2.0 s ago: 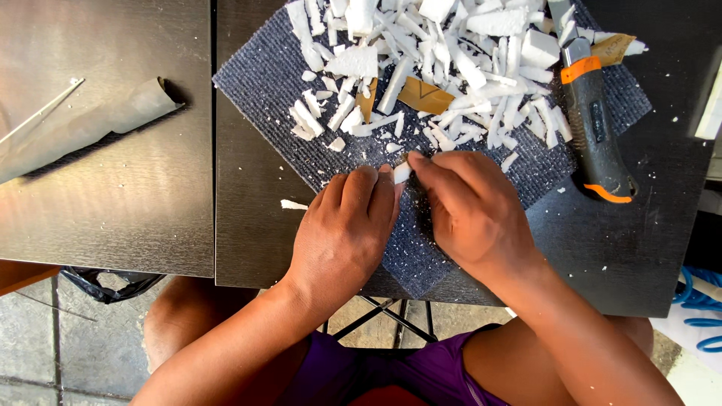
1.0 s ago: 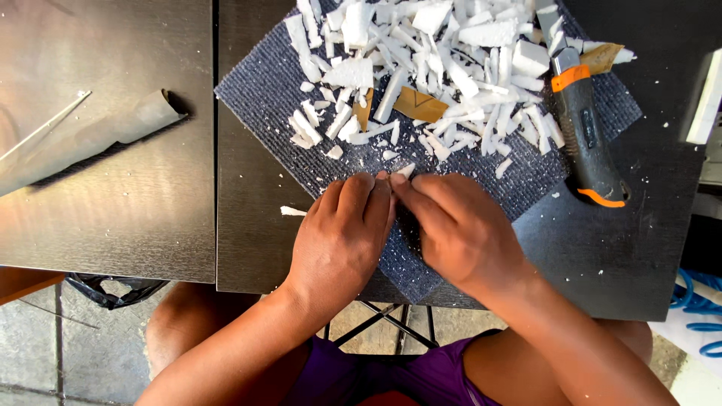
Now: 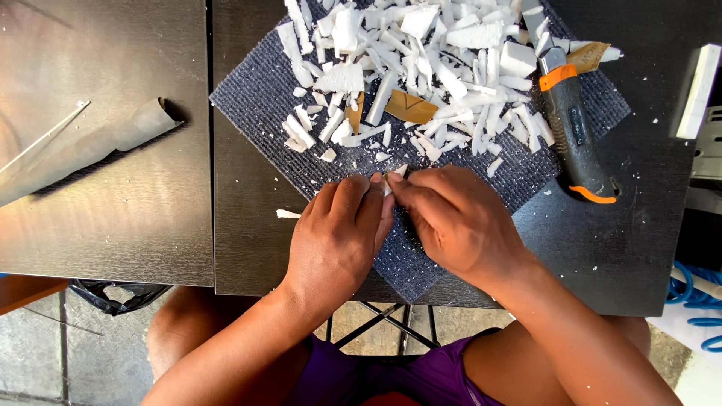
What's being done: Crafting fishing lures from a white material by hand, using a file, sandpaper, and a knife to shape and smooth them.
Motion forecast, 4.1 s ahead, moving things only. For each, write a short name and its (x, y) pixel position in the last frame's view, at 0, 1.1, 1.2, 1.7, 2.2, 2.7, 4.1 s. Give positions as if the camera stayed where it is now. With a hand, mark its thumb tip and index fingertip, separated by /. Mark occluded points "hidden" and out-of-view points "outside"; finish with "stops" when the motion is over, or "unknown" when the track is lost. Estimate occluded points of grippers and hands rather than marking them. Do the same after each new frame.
right hand: (408, 195)/(393, 180) (422, 192)/(399, 168) (413, 199)/(390, 178) (420, 196)/(398, 171) (427, 193)/(404, 164) (425, 185)/(404, 163) (430, 189)/(404, 163)

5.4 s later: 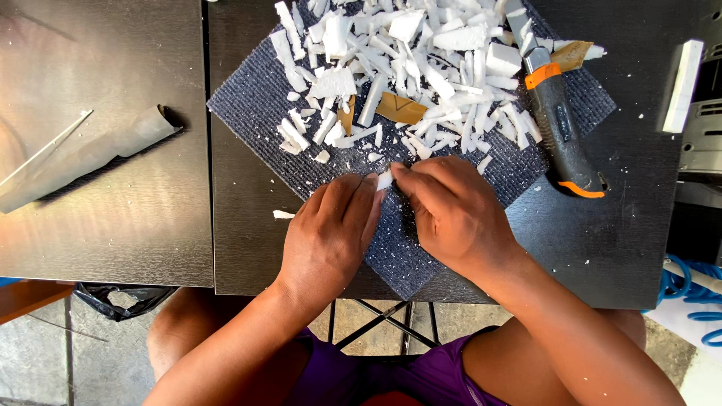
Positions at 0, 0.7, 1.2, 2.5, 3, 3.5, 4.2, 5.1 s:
small white foam lure piece: (384, 180) (383, 179) (383, 178) (380, 181) (383, 181) (385, 177) (377, 185) (396, 170)
small folded sandpaper scrap: (393, 166) (393, 166) (395, 165) (395, 169) (393, 167) (401, 166) (394, 182) (428, 158)
left hand: (382, 196)/(374, 184) (377, 194)/(370, 186) (377, 194)/(369, 187) (377, 193)/(371, 185) (379, 194)/(371, 185) (380, 188)/(374, 180) (370, 183)/(376, 176) (407, 186)/(386, 165)
right hand: (410, 180)/(396, 179) (417, 183)/(398, 183) (416, 184)/(396, 181) (402, 189)/(387, 191) (410, 187)/(395, 188) (420, 171)/(403, 166) (411, 187)/(394, 174) (440, 164)/(448, 161)

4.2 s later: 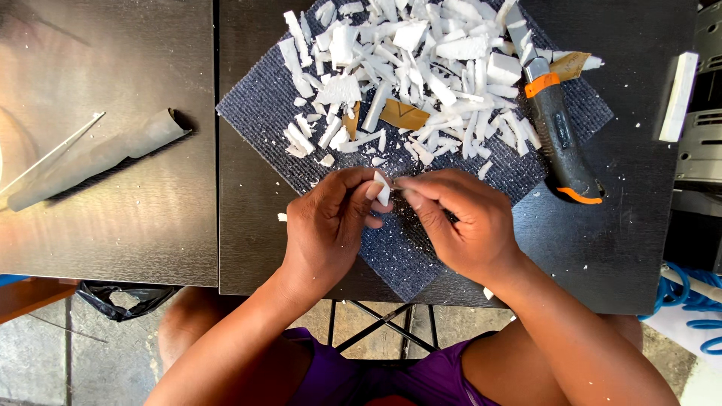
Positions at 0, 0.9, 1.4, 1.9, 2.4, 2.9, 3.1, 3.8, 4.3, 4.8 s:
small white foam lure piece: (381, 189) (400, 175) (391, 194) (388, 196) (386, 197) stops
small folded sandpaper scrap: (398, 186) (431, 163) (439, 180) (418, 191) (395, 185) stops
left hand: (375, 187)/(381, 181) (411, 190)/(390, 169) (389, 203)/(383, 191) (391, 208)/(378, 199) (388, 202)/(379, 195) (386, 207)/(379, 198) (387, 204)/(378, 204) (383, 207)/(374, 202) stops
right hand: (415, 191)/(399, 179) (443, 169)/(451, 167) (447, 178)/(437, 168) (418, 196)/(426, 190) (406, 199)/(400, 184) (399, 206)/(395, 195) (406, 209)/(396, 196) (403, 201)/(392, 201) stops

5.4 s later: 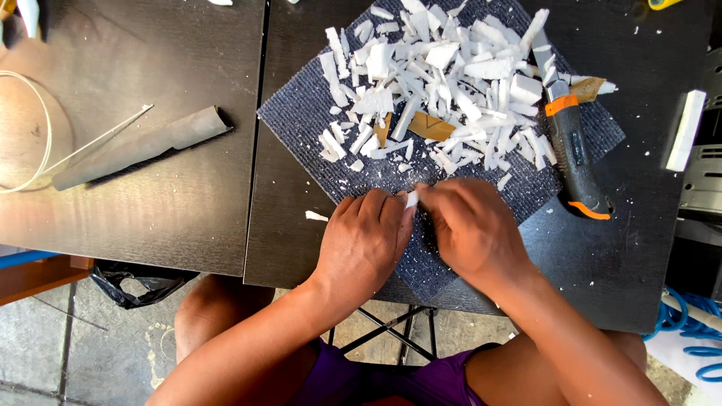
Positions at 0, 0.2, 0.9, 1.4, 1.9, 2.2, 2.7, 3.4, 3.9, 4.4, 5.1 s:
right hand: (434, 203)/(425, 208) (439, 200)/(429, 203) (435, 193)/(426, 192) (427, 211)/(413, 210) (436, 212)/(419, 213) (439, 199)/(428, 199) (446, 192)/(430, 187) (438, 206)/(422, 209) (446, 210)/(425, 210) (444, 199)/(436, 194) (440, 208)/(420, 209)

